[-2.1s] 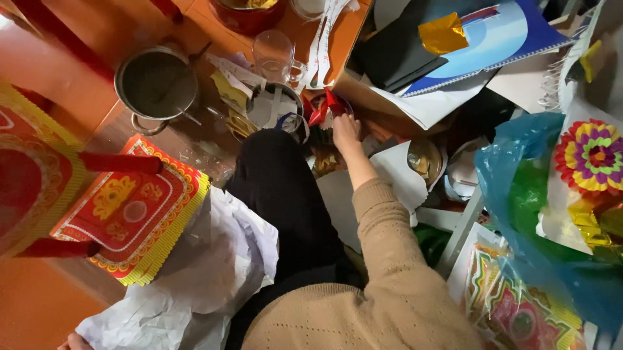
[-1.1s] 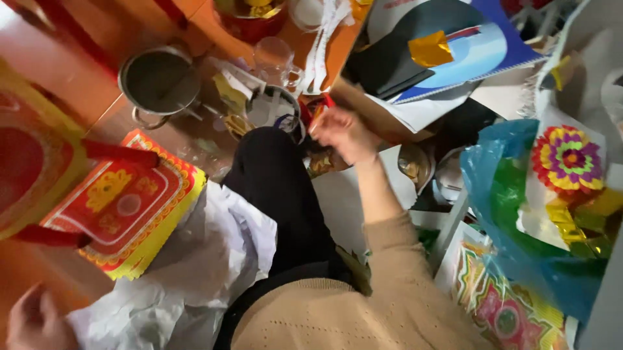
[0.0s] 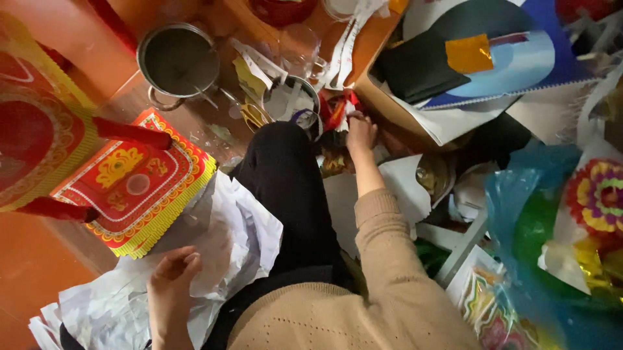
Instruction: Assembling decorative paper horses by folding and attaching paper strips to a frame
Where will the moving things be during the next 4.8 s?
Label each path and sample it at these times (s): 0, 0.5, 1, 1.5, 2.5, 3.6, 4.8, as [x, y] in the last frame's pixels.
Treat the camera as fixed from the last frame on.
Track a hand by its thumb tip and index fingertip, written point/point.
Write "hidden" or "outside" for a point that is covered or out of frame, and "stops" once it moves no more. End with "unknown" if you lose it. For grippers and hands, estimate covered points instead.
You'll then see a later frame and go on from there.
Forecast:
small round paper ornament: [192, 258] [170, 262] hidden hidden [24, 224] [2, 229] hidden
small round paper ornament: [350, 117] [358, 134] [174, 93] [163, 90] outside outside hidden
left hand: [198, 260]/[193, 251] [175, 262]/[176, 264] [91, 292]/[92, 291] [98, 282]/[95, 278] [22, 229]/[18, 219] outside/[3, 227] unknown
right hand: [358, 129]/[348, 117] [362, 135]/[361, 130] [174, 92]/[174, 91] [165, 87]/[162, 89] outside outside unknown

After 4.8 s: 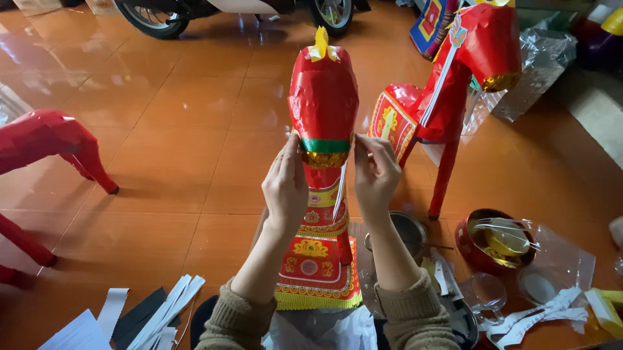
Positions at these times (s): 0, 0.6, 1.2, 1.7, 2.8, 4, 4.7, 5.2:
left hand: [295, 156]/[295, 137] [271, 168]/[264, 143] [302, 283]/[302, 279] [318, 288]/[320, 281] [317, 295]/[319, 289] [315, 297]/[319, 293] [307, 299]/[310, 293] [409, 349]/[409, 340]
right hand: [356, 145]/[355, 136] [356, 168]/[361, 155] outside outside outside outside outside outside/[443, 348]

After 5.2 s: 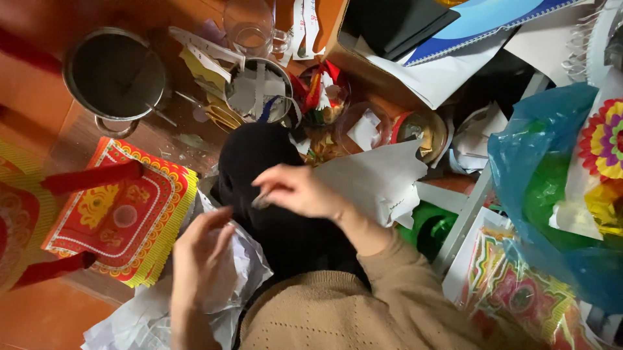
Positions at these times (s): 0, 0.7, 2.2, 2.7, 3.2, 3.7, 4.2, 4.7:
black and white paper eye: [261, 201] [228, 227] hidden hidden hidden hidden hidden hidden
black and white paper eye: hidden [335, 98] outside hidden hidden hidden hidden hidden
left hand: [235, 228]/[232, 210] [224, 235]/[226, 222] unknown
right hand: [265, 198]/[255, 184] [334, 121]/[334, 117] outside unknown

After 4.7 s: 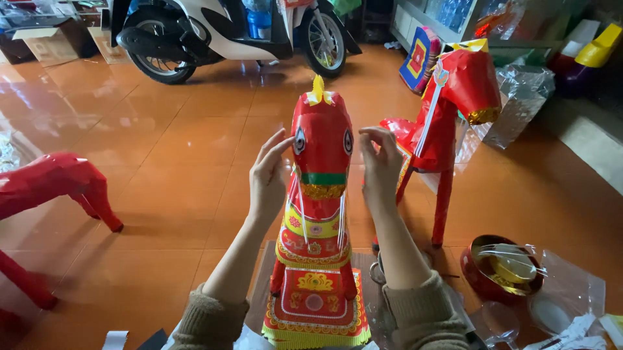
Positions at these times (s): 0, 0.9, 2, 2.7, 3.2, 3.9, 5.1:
left hand: [285, 159]/[293, 140] [272, 178]/[289, 164] [295, 314]/[299, 311] [301, 317]/[305, 314] [297, 320]/[303, 316] [299, 318]/[305, 315] [291, 326]/[295, 324]
right hand: [362, 137]/[364, 131] [373, 186]/[369, 168] outside outside outside outside outside

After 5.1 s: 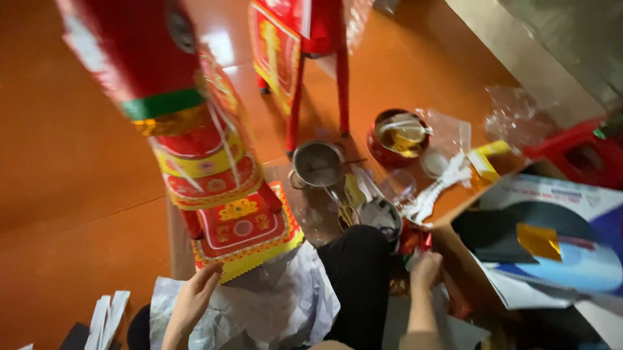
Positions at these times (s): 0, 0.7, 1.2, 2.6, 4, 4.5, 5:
white serrated paper face cutout: hidden [444, 267] [306, 234] [147, 40] [131, 41] [142, 47] [143, 44]
left hand: [218, 273]/[223, 268] [221, 266]/[229, 258] [299, 249]/[298, 210] [135, 72]/[117, 8] [121, 138]/[131, 100] [110, 95]/[119, 46] [125, 133]/[134, 86]
right hand: [426, 254]/[425, 254] [452, 250]/[456, 257] [317, 235]/[303, 196] [155, 37]/[139, 9] [207, 110]/[180, 87] [209, 114]/[182, 91] [274, 72]/[264, 59]

